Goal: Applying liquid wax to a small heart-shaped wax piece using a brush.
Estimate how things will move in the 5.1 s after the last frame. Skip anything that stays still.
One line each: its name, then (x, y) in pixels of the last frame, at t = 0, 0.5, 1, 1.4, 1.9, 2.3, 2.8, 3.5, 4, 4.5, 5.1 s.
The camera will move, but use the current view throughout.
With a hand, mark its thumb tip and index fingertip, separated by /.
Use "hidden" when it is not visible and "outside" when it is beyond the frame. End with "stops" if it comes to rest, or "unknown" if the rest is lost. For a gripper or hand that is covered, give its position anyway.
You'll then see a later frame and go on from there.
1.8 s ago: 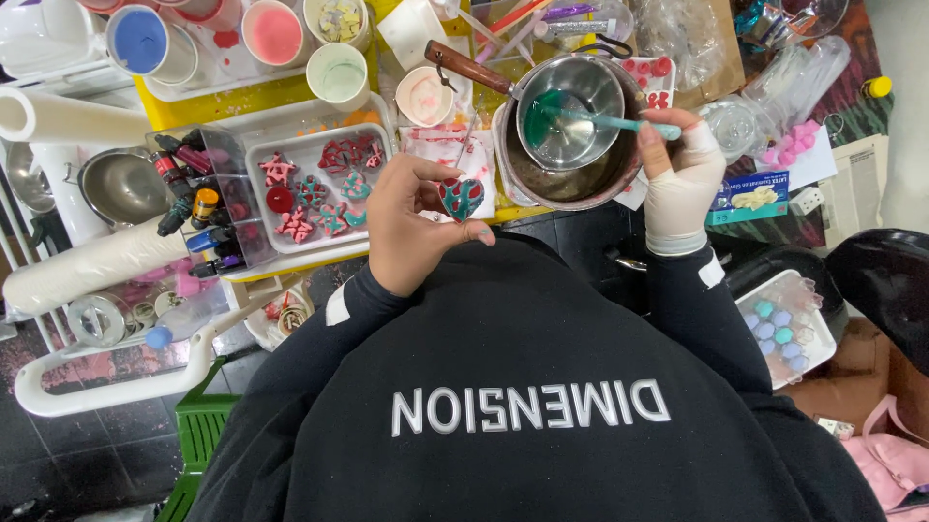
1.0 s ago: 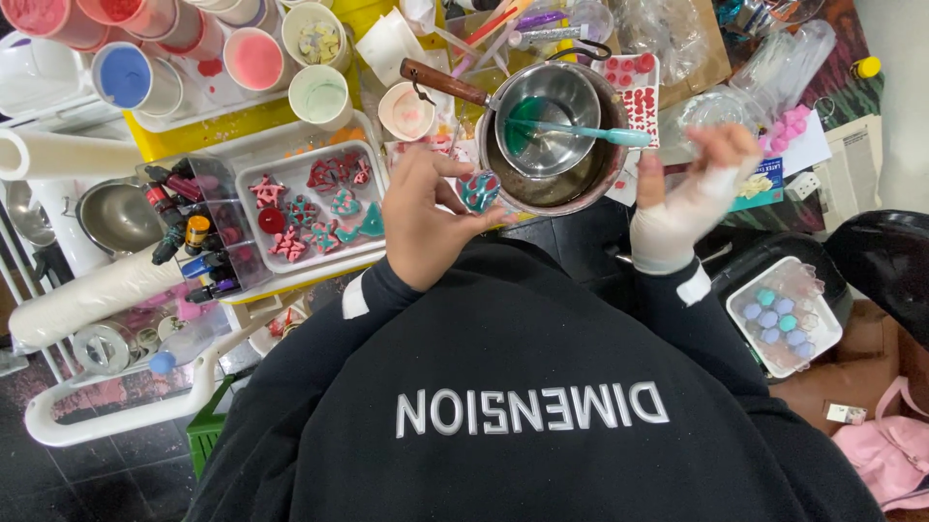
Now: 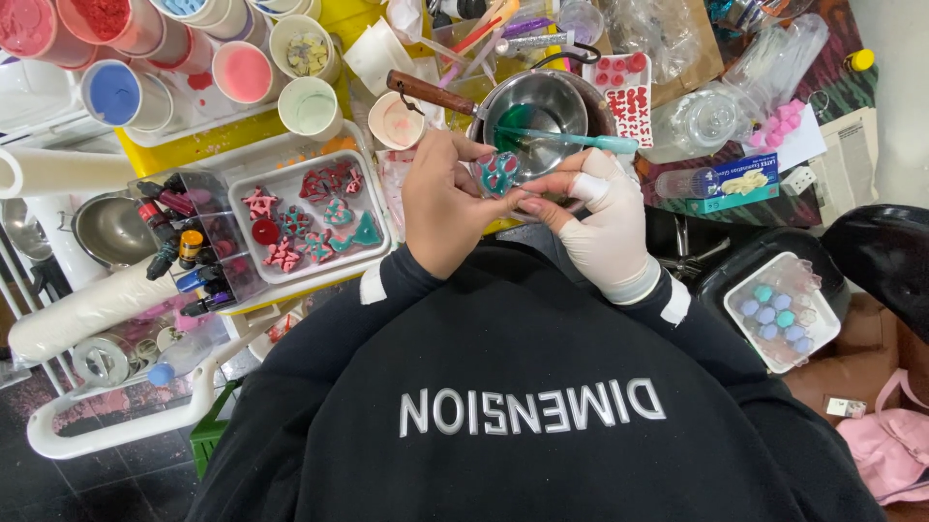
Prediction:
teal and red heart-shaped wax piece: (498, 174) (507, 168) (474, 169) (458, 189) (470, 186) (510, 186) (525, 196) (529, 206) (515, 210) (510, 210) (520, 207)
left hand: (529, 191)/(483, 156) (532, 183)/(494, 148) (505, 180)/(459, 151) (491, 196)/(444, 170) (509, 223)/(458, 169) (542, 237)/(497, 169) (558, 237)/(521, 175) (554, 245)/(523, 180) (537, 241)/(506, 185) (536, 218)/(505, 182) (554, 231)/(514, 187)
right hand: (523, 208)/(531, 190) (532, 199)/(541, 181) (562, 180)/(555, 149) (543, 174)/(553, 164) (559, 158)/(566, 150) (524, 205)/(541, 153) (529, 202)/(544, 176) (550, 173)/(554, 174) (582, 228)/(536, 178) (604, 235)/(527, 197) (612, 230)/(539, 200)

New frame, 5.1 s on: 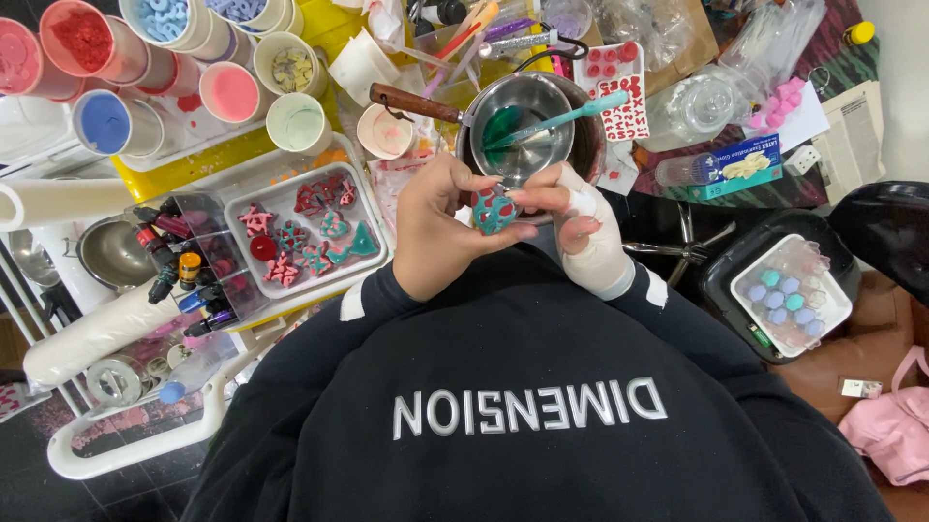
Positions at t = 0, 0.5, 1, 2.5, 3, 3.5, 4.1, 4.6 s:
teal and red heart-shaped wax piece: (493, 210) (494, 197) (477, 211) (474, 216) (480, 190) (509, 187) (505, 193) (500, 174)
left hand: (529, 231)/(486, 190) (529, 219)/(482, 172) (508, 226)/(465, 189) (501, 232)/(465, 191) (505, 212)/(481, 157) (531, 216)/(515, 156) (524, 217)/(514, 163) (523, 196)/(506, 144)
right hand: (584, 228)/(513, 201) (568, 165)/(555, 154) (528, 169)/(548, 157) (525, 157)/(534, 140) (539, 166)/(533, 150) (522, 200)/(537, 186) (520, 188)/(533, 185) (551, 167)/(550, 153)

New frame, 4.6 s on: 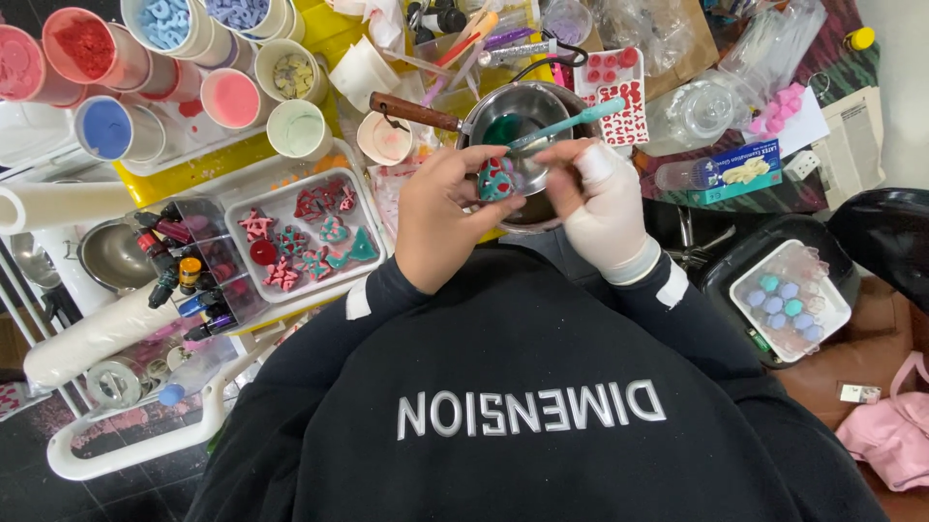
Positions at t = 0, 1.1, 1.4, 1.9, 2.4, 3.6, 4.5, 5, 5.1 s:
teal and red heart-shaped wax piece: (495, 180) (498, 195) (478, 195) (480, 198) (483, 197) (460, 214) (469, 234) (455, 232) (456, 234)
left hand: (518, 201)/(501, 150) (504, 210)/(496, 164) (474, 215)/(476, 167) (472, 208)/(484, 166) (473, 216)/(488, 172) (455, 229)/(461, 184) (466, 250)/(462, 208) (455, 255)/(461, 204) (459, 256)/(461, 205)
right hand: (546, 173)/(545, 159) (524, 173)/(525, 169) (522, 155)/(536, 148) (500, 188)/(507, 160) (514, 182)/(524, 139) (525, 157)/(512, 134) (452, 223)/(456, 204) (511, 160)/(524, 145) (507, 160)/(525, 158)

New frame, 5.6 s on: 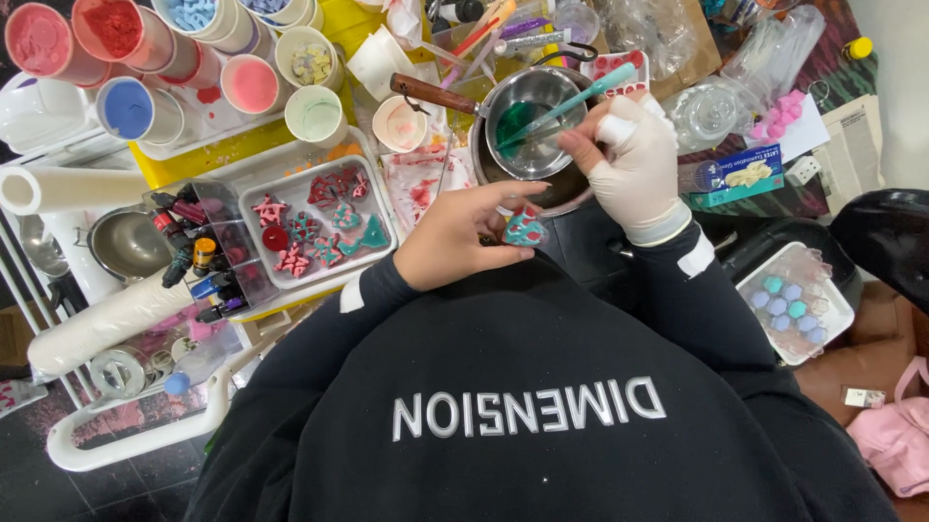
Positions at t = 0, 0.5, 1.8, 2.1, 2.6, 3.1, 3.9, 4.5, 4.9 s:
teal and red heart-shaped wax piece: (524, 228) (540, 234) (478, 230) (473, 230) (473, 228) (469, 226) (456, 229) (458, 228) (469, 227)
left hand: (525, 255)/(543, 183) (536, 264)/(553, 190) (485, 256)/(476, 171) (481, 254)/(469, 177) (485, 254)/(470, 180) (475, 248)/(470, 194) (467, 249)/(456, 198) (466, 246)/(453, 199) (476, 247)/(464, 197)
right hand: (555, 143)/(573, 141) (536, 202)/(527, 165) (545, 158)/(564, 147) (556, 149)/(547, 142) (542, 154)/(568, 148) (549, 140)/(563, 141) (479, 233)/(488, 227) (475, 221)/(479, 221) (487, 206)/(490, 209)

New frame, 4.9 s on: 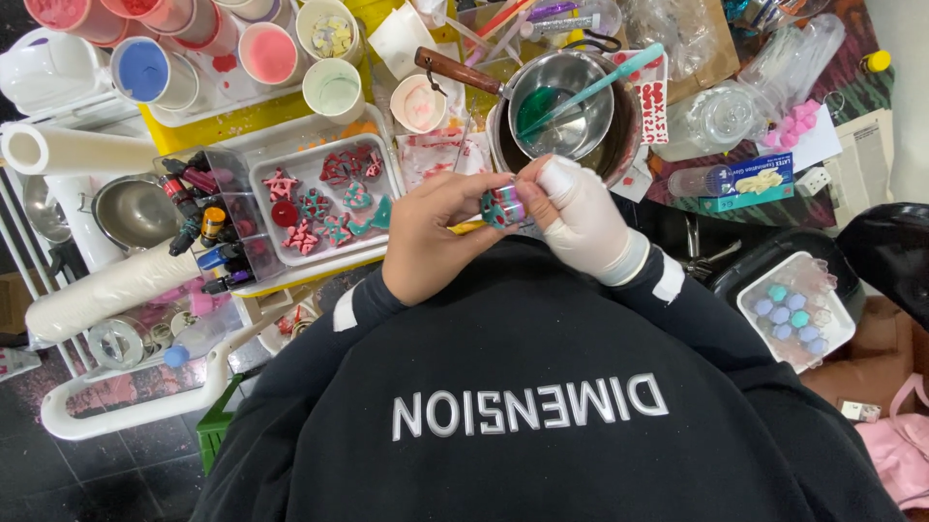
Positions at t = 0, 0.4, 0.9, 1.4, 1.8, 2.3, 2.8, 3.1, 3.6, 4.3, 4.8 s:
teal and red heart-shaped wax piece: (502, 207) (500, 206) (500, 200) (502, 194) (512, 204) (509, 199) (510, 204) (514, 206) (524, 189) (528, 172) (531, 178)
left hand: (508, 228)/(502, 176) (508, 227)/(501, 174) (507, 224)/(500, 167) (510, 216)/(506, 162) (516, 226)/(517, 172) (513, 221)/(514, 169) (512, 230)/(519, 176) (518, 231)/(525, 181) (525, 217)/(531, 167) (535, 196)/(528, 149) (536, 199)/(529, 152)
right hand: (521, 188)/(523, 191) (583, 131)/(612, 124) (587, 130)/(586, 118) (598, 122)/(612, 123) (514, 235)/(512, 191) (509, 232)/(512, 206) (512, 239)/(515, 216) (516, 249)/(524, 222) (586, 153)/(596, 142) (546, 188)/(563, 133) (539, 185)/(545, 171)

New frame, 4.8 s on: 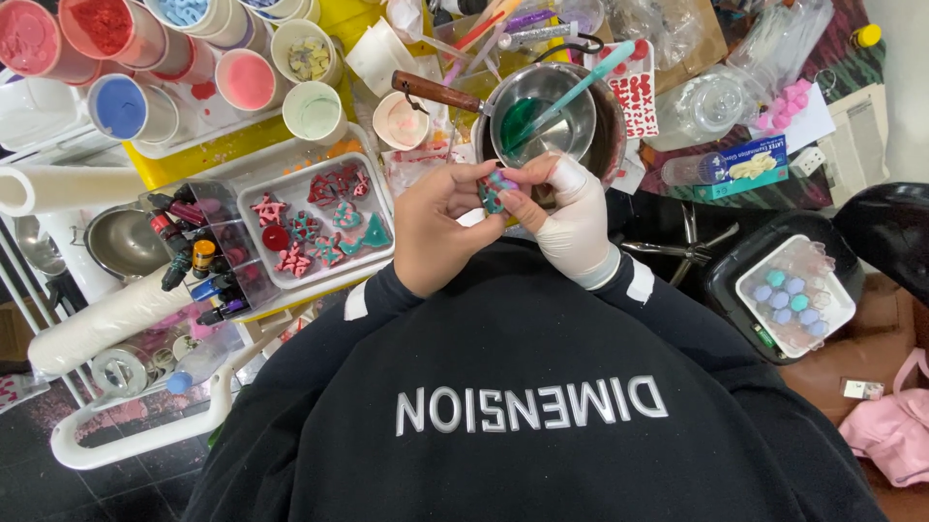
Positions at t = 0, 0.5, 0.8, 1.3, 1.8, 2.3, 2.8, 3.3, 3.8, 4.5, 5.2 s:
teal and red heart-shaped wax piece: (496, 191) (492, 197) (492, 201) (467, 205) (440, 211) (376, 226) (266, 215) (279, 198) hidden hidden hidden
teal-handled brush: (573, 91) (573, 91) (556, 84) (546, 82) stops
dark red wax piece: (322, 188) (322, 188) (322, 188) (322, 188) (322, 188) (322, 188) (322, 188) (322, 188) (322, 188) (316, 194) (306, 212)
left hand: (504, 211)/(493, 165) (489, 215)/(484, 170) (491, 221)/(481, 174) (466, 223)/(454, 181) (441, 232)/(427, 186) (389, 243)/(364, 206) (280, 224)/(249, 198) (290, 211)/(263, 199) (299, 215)/(271, 209) (304, 218)/(292, 197) (306, 234)/(284, 203)
right hand: (505, 198)/(511, 183) (511, 189)/(521, 200) (520, 171)/(534, 179) (569, 127)/(569, 126) (551, 134)/(564, 128) (542, 135)/(562, 134) (546, 133)/(567, 133) (554, 136)/(566, 134) (554, 136)/(565, 134) (568, 116)/(575, 117) (581, 77)/(600, 73)

